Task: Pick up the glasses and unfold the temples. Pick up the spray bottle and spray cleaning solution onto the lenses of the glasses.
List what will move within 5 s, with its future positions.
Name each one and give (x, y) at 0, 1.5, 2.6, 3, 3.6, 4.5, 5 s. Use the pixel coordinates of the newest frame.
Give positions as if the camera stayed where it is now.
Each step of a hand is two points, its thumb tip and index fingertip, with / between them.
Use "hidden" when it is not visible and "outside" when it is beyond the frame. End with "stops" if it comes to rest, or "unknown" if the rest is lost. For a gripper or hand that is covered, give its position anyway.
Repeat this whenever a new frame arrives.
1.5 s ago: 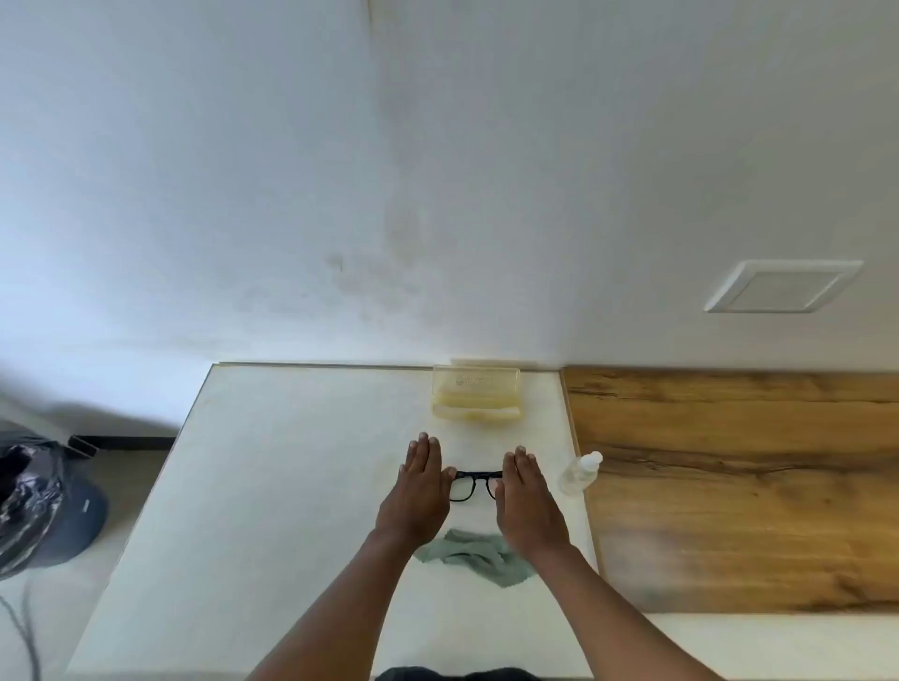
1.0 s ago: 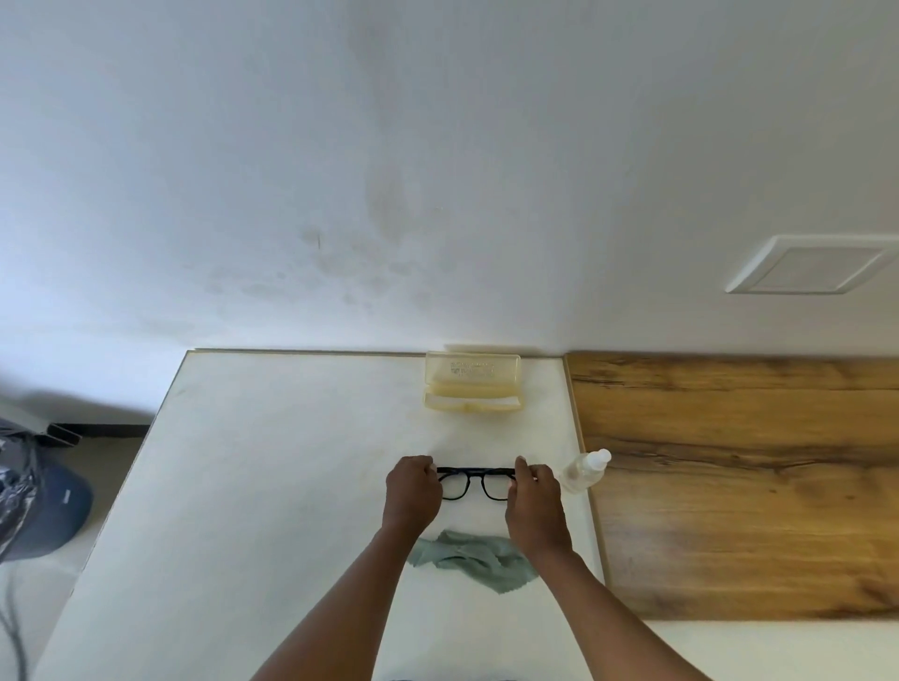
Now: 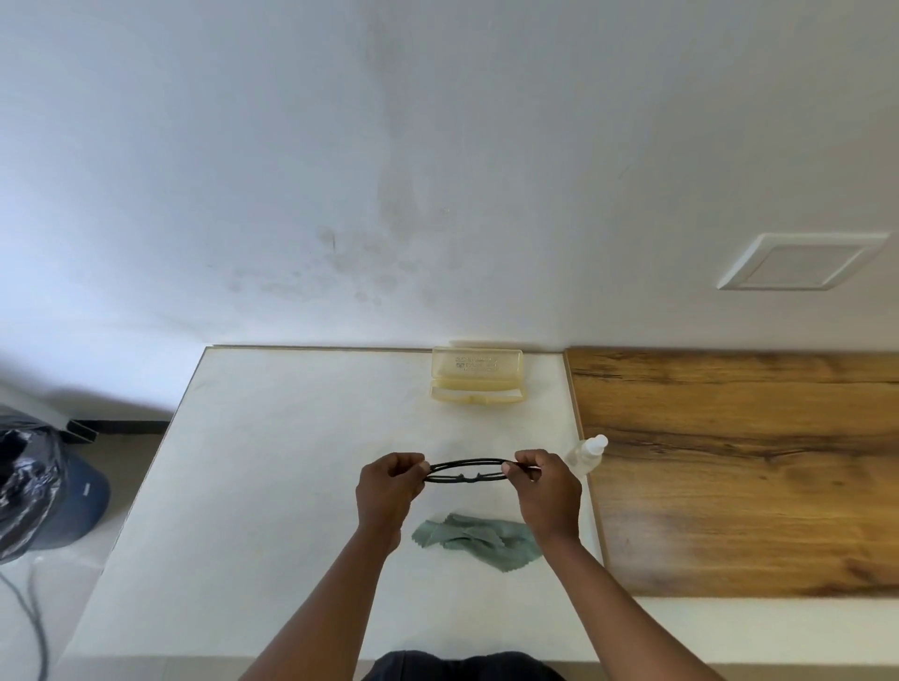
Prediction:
black-framed glasses: (471, 473) (459, 476) (466, 481) (480, 444) (480, 433) (473, 425) (477, 421)
small clear spray bottle: (586, 455) (586, 455) (586, 455) (586, 455) (586, 455) (589, 454) (558, 467)
left hand: (427, 468)/(426, 463) (401, 448)/(405, 449) (406, 454)/(408, 455) (420, 452)/(425, 427) (424, 438)/(430, 426) stops
right hand: (506, 465)/(515, 460) (506, 480)/(503, 473) (519, 441)/(517, 449) (528, 418)/(530, 414) (541, 407)/(530, 418) (563, 455)/(595, 443) (537, 474)/(561, 443)

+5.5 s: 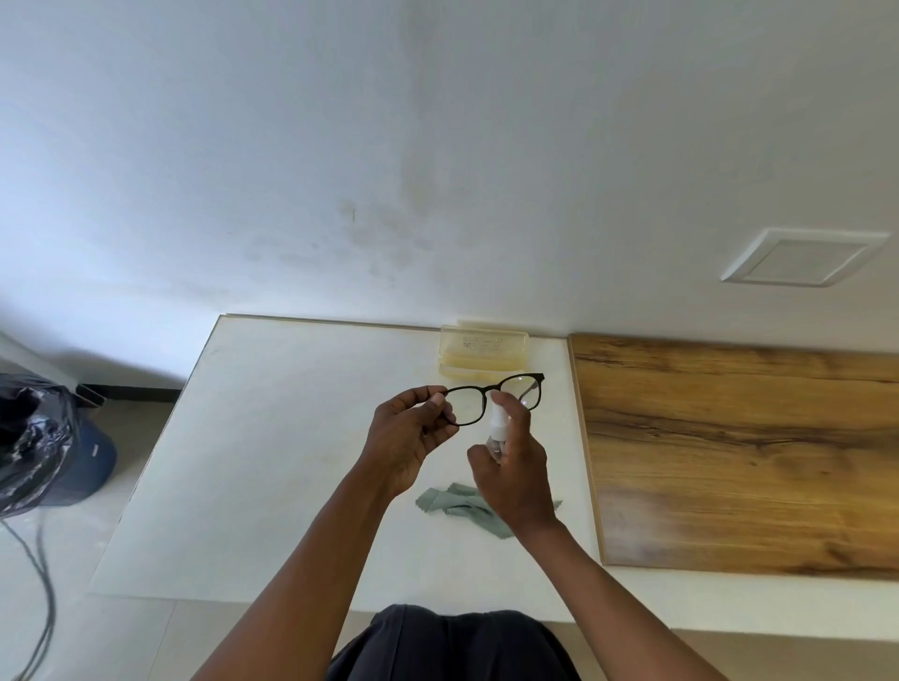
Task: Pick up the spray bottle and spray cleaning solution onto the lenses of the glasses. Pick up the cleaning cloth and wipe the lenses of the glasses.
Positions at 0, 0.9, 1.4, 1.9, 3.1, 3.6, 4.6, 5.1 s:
small clear spray bottle: (499, 430) (482, 440) (530, 429) (573, 429) (583, 447) stops
green cleaning cloth: (475, 507) (475, 507) (475, 507) (475, 507) (475, 507) (483, 508) (462, 447) (453, 447)
right hand: (479, 445)/(492, 394) (466, 450)/(476, 407) (517, 442)/(530, 401) (560, 451)/(582, 397) (539, 451)/(541, 434) (534, 499)/(527, 489) (478, 408)/(480, 402) (470, 451)/(468, 421)

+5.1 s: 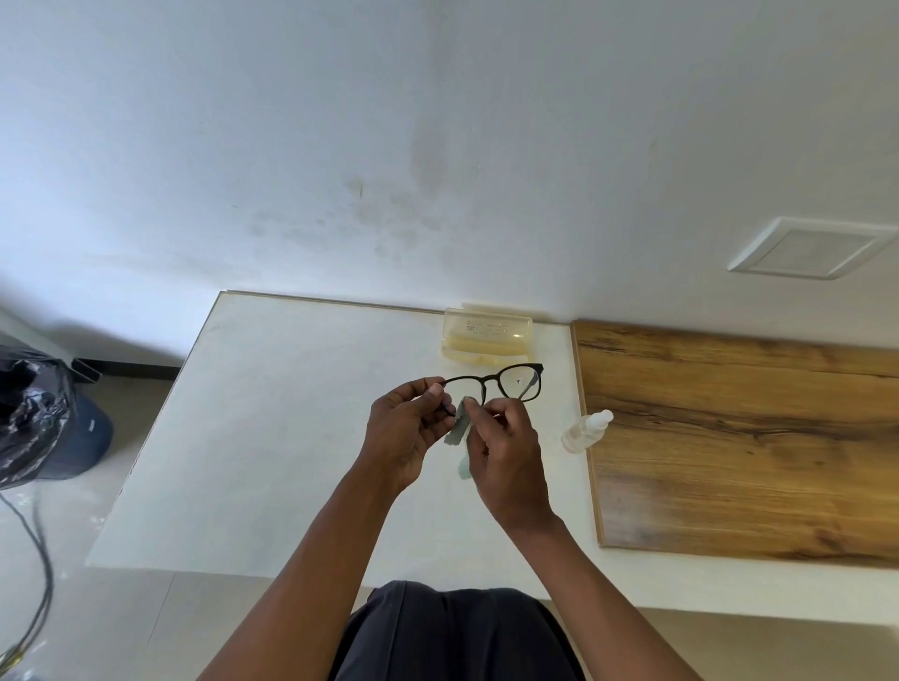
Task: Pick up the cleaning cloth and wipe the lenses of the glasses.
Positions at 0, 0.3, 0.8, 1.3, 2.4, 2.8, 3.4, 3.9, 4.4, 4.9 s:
green cleaning cloth: (462, 425) (470, 418) (464, 413) (469, 415) (473, 410) (465, 413) (469, 411) (475, 425) (475, 403) (481, 422)
right hand: (475, 431)/(473, 402) (487, 433)/(484, 392) (477, 449)/(456, 398) (484, 442)/(478, 391) (486, 438)/(477, 383) (478, 448)/(454, 397) (486, 440)/(473, 385) (492, 457)/(467, 405) (482, 421)/(462, 380) (500, 447)/(472, 400)

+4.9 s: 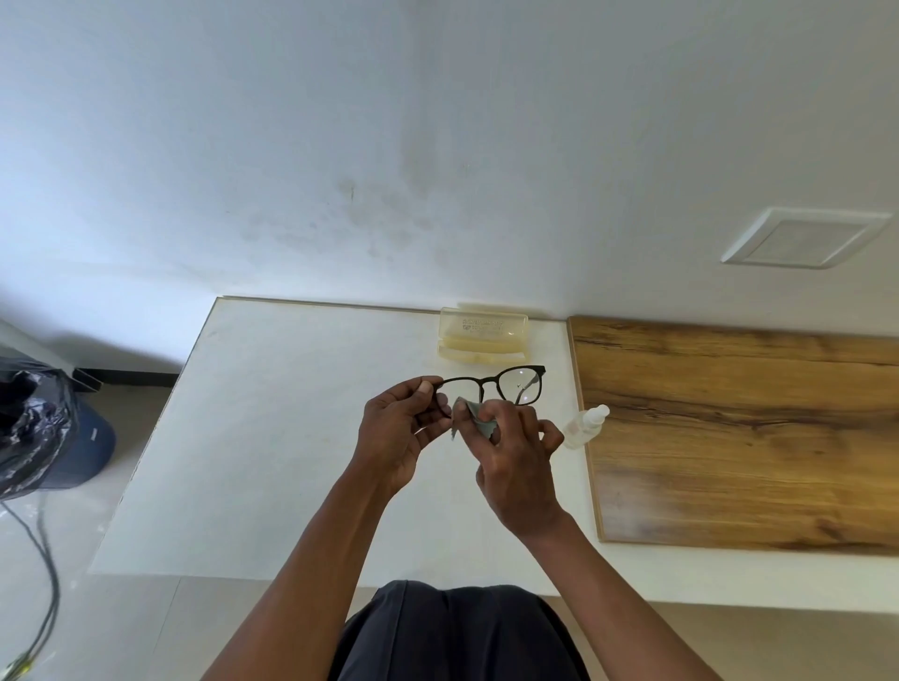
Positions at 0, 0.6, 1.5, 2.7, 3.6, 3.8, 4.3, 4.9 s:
green cleaning cloth: (476, 420) (461, 412) (528, 402) (507, 420) (502, 430) (519, 420) (514, 403) (511, 420)
right hand: (497, 444)/(467, 398) (476, 426)/(447, 391) (559, 428)/(537, 374) (528, 426)/(524, 377) (525, 438)/(517, 392) (538, 422)/(529, 377) (529, 435)/(497, 382) (529, 404)/(523, 388)

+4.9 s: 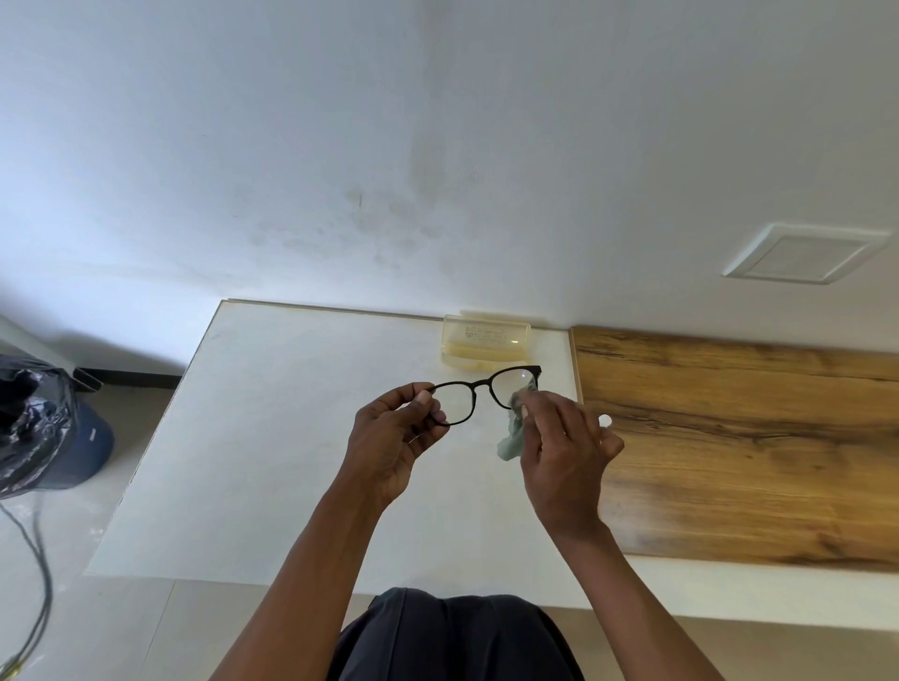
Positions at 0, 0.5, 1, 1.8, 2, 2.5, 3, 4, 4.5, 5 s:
black-framed glasses: (482, 385) (485, 386) (481, 385) (480, 392) (474, 390) (475, 391) (467, 398) (448, 391) (453, 400) (455, 404)
green cleaning cloth: (514, 428) (523, 404) (523, 404) (523, 402) (521, 416) (531, 397) (519, 423) (498, 464) (485, 485) (485, 495)
left hand: (427, 396)/(434, 390) (431, 396)/(438, 391) (427, 396)/(434, 390) (424, 400)/(431, 394) (422, 400)/(428, 395) (420, 402)/(427, 396) (415, 405)/(421, 399) (397, 399)/(402, 393) (400, 409)/(406, 401) (401, 413)/(408, 405)
right hand: (532, 413)/(526, 397) (526, 412)/(537, 374) (520, 443)/(506, 386) (533, 454)/(507, 385) (539, 469)/(506, 401) (537, 454)/(519, 381) (542, 471)/(508, 406) (487, 474)/(492, 439) (473, 469)/(475, 458) (486, 445)/(491, 495)

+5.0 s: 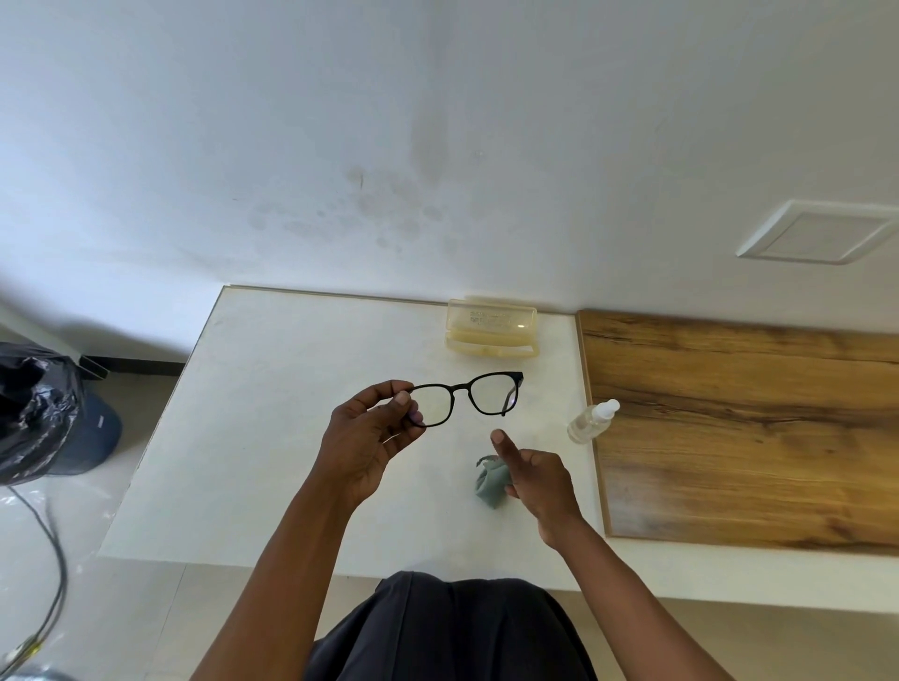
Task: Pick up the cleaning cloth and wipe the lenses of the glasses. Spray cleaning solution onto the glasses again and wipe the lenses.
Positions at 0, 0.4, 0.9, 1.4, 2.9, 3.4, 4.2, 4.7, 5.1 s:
black-framed glasses: (461, 389) (461, 396) (464, 442) (451, 444) (473, 409) (464, 408) (471, 395) (484, 392) (490, 395)
small clear spray bottle: (591, 421) (591, 421) (591, 421) (591, 421) (591, 421) (595, 414) (551, 442) (516, 441) (499, 441)
left hand: (406, 398)/(413, 390) (406, 403)/(414, 396) (407, 436)/(415, 426) (405, 433)/(414, 417) (436, 411)/(436, 397) (425, 410)/(425, 399) (427, 401)/(425, 387) (439, 403)/(437, 387) (445, 405)/(446, 391)
right hand: (493, 430)/(497, 480) (509, 439)/(502, 441) (538, 399)/(526, 408) (543, 375)/(536, 375) (510, 426)/(523, 416) (565, 418)/(610, 412) (524, 437)/(529, 404) (475, 452)/(483, 402) (466, 450)/(477, 407)

